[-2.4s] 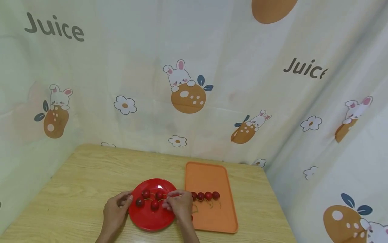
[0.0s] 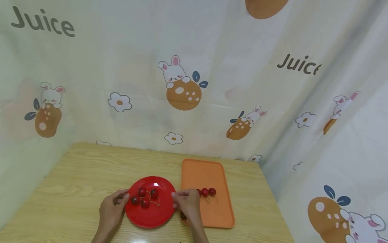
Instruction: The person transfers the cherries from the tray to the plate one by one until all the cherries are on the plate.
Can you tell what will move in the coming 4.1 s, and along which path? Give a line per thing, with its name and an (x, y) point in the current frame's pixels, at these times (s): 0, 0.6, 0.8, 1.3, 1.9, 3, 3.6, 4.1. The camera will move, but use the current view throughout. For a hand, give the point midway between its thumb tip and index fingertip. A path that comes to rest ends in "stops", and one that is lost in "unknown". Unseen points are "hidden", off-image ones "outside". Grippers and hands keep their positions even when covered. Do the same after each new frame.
right hand: (180, 192) (196, 191) (200, 192) (203, 197) (199, 198) (203, 200) stops

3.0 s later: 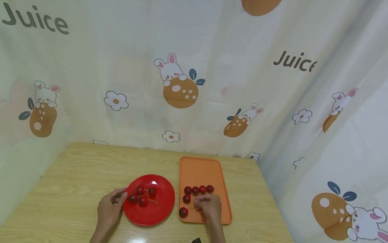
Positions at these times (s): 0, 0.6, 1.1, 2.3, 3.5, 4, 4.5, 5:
pair of red cherries on joined stems: (186, 206) (186, 205) (186, 205) (186, 202) (184, 199) (179, 198) (174, 198) (169, 201)
right hand: (201, 198) (202, 197) (202, 197) (202, 195) (199, 193) (195, 193) (190, 194) (186, 195)

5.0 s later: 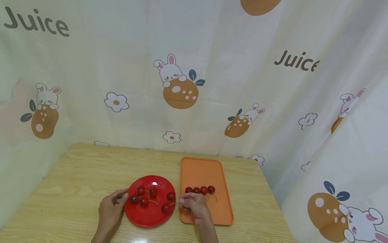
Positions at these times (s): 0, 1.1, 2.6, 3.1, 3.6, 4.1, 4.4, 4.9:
pair of red cherries on joined stems: (169, 202) (162, 205) (158, 202) stops
right hand: (186, 197) (179, 198) (176, 197) (174, 196) (174, 196) (173, 197) (175, 195) (187, 191)

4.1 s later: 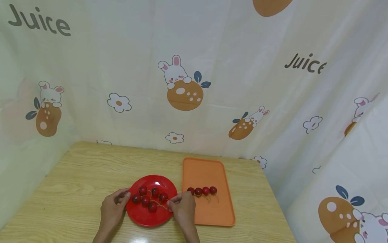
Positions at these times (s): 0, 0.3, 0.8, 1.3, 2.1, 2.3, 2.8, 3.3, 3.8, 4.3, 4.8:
right hand: (175, 199) (177, 197) (189, 193) (208, 190) (223, 193) (223, 194) stops

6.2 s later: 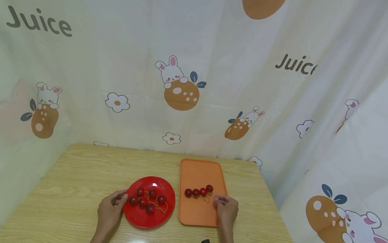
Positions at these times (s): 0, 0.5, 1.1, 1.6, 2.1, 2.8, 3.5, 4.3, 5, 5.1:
single red cherry: (209, 188) (209, 188) (206, 186) (200, 185) (192, 185) (179, 187) (169, 189) (166, 192) stops
right hand: (222, 195) (221, 194) (217, 193) (212, 191) (205, 191) (193, 192) (183, 193) (180, 194) stops

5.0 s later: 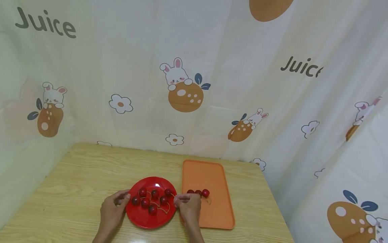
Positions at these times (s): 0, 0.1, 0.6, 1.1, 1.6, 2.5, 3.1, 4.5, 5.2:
right hand: (182, 195) (182, 196) (182, 197) (181, 197) (182, 198) (190, 195) (204, 193) (217, 197) (217, 197)

